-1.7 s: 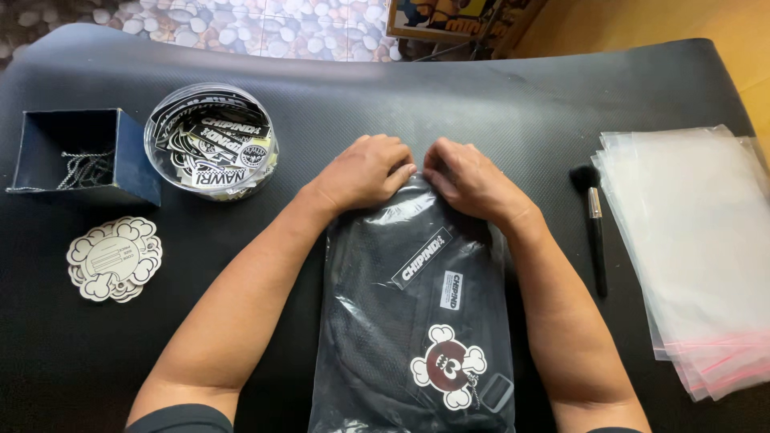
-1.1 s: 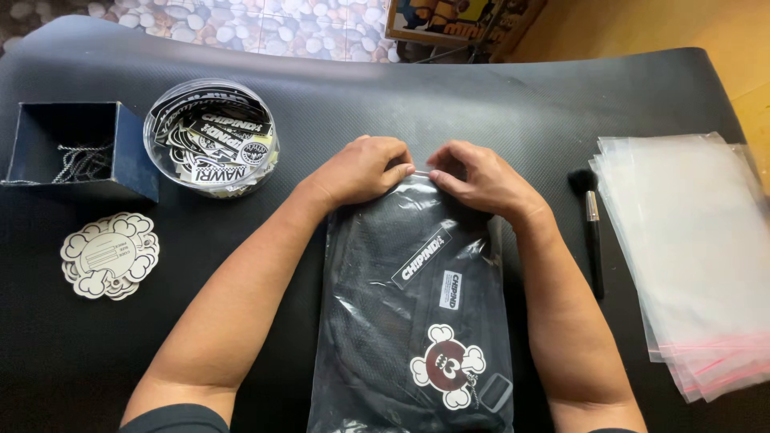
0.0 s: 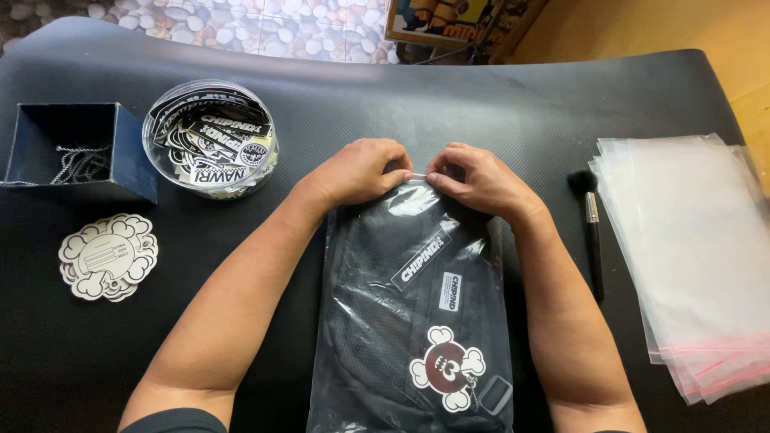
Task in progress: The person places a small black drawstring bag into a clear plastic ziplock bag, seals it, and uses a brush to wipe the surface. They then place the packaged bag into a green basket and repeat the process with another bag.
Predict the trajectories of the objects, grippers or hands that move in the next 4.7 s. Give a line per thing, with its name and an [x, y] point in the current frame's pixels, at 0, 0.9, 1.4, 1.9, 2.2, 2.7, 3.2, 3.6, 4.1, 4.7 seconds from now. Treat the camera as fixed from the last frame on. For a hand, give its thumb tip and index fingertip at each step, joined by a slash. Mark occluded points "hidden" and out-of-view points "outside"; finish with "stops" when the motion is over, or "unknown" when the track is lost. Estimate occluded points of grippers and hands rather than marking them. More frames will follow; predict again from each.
left hand: [408, 176]/[403, 175] [408, 175]/[405, 175] [408, 174]/[404, 173] [411, 175]/[401, 174] [413, 174]/[402, 174] [413, 175]/[402, 175] [412, 176]/[403, 174] [407, 174]/[398, 175] [395, 169]/[389, 171] [395, 171]/[383, 171]

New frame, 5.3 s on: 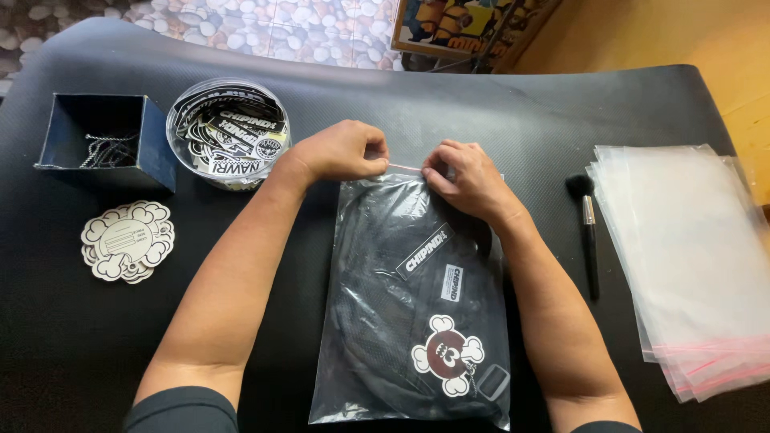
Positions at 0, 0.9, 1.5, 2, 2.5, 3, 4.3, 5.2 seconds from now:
left hand: [390, 166]/[381, 164] [377, 163]/[370, 158] [365, 158]/[364, 157] [410, 171]/[400, 168] [412, 173]/[403, 170] [414, 172]/[404, 170] stops

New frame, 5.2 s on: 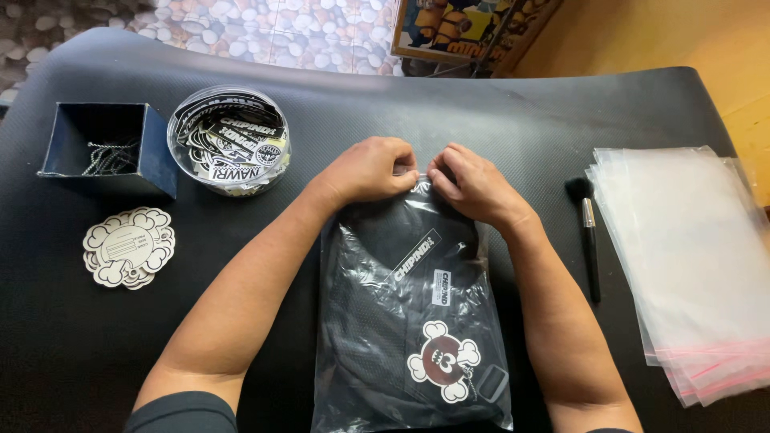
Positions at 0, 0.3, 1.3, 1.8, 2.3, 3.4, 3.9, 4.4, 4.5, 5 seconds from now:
right hand: [430, 176]/[438, 173] [432, 171]/[436, 170] [428, 180]/[433, 175] [447, 170]/[442, 163] [447, 180]/[441, 158] [455, 177]/[448, 149] [462, 174]/[454, 155] [477, 166]/[476, 172] stops

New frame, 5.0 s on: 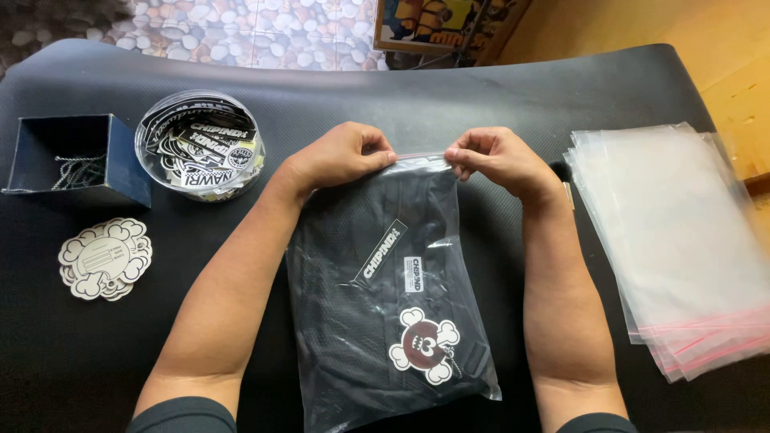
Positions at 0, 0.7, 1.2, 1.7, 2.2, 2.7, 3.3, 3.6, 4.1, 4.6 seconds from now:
left hand: [392, 160]/[391, 161] [398, 152]/[396, 154] [413, 151]/[413, 153] [413, 150]/[412, 152] [409, 153]/[409, 153] [410, 151]/[410, 154] [415, 144]/[407, 146] stops
right hand: [449, 155]/[450, 159] [445, 146]/[443, 150] [445, 143]/[445, 148] [439, 143]/[436, 139] [431, 151]/[431, 154] [433, 150]/[433, 152] [433, 140]/[433, 146] [430, 137]/[428, 132] [429, 145]/[427, 143] [435, 133]/[425, 135]

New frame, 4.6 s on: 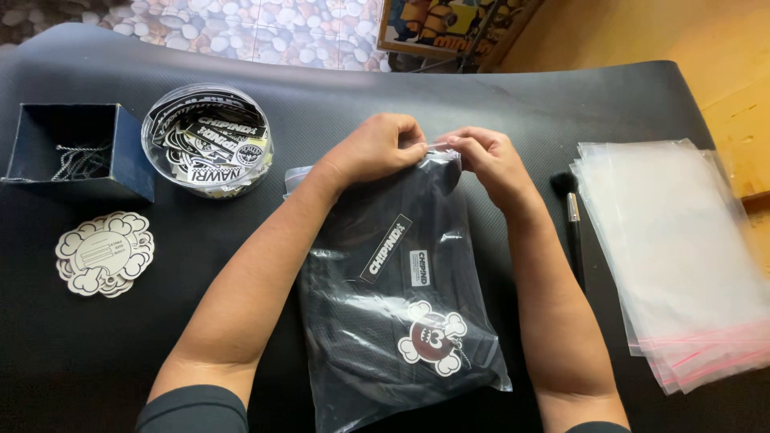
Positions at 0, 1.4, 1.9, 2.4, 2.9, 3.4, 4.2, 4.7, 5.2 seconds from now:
black brush with silver band: [575, 229] [575, 229] [575, 229] [575, 229] [575, 229] [575, 229] [583, 244] [588, 252] [479, 236]
left hand: [428, 152]/[420, 150] [432, 151]/[424, 151] [429, 153]/[425, 154] [415, 152]/[411, 153] [422, 154]/[417, 151] [420, 158]/[410, 143] [388, 297]/[372, 226] [363, 386]/[335, 308] [362, 387]/[333, 312]
right hand: [447, 137]/[436, 140] [436, 148]/[436, 145] [433, 151]/[432, 148] [431, 149]/[431, 148] [437, 148]/[437, 146] [443, 163]/[443, 159] [506, 193]/[534, 180] [582, 260]/[594, 243] [488, 241]/[494, 226]

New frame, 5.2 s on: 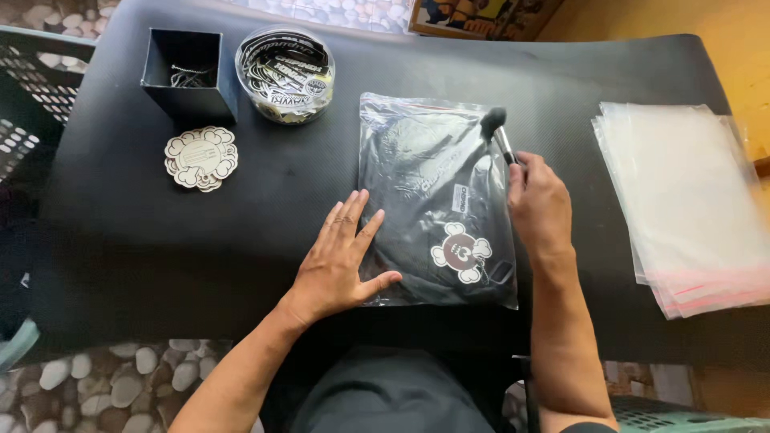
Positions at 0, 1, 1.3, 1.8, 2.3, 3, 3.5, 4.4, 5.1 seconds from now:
black brush with silver band: [509, 155] [491, 255] [447, 264] [522, 148] [472, 279] [596, 201] [598, 208] [597, 207] [496, 156]
left hand: [403, 278]/[382, 213] [398, 277]/[377, 208] [399, 277]/[375, 206] [399, 277]/[376, 207] [395, 274]/[371, 209] [396, 267]/[376, 212] [398, 273]/[379, 214] [381, 264]/[377, 216] [403, 305]/[389, 239]
right hand: [515, 167]/[520, 156] [527, 271]/[514, 259] [479, 280]/[466, 266] [517, 176]/[526, 164] [517, 292]/[496, 280] [563, 225]/[579, 213] [490, 201]/[491, 182] [569, 200]/[596, 189] [494, 184]/[500, 162]

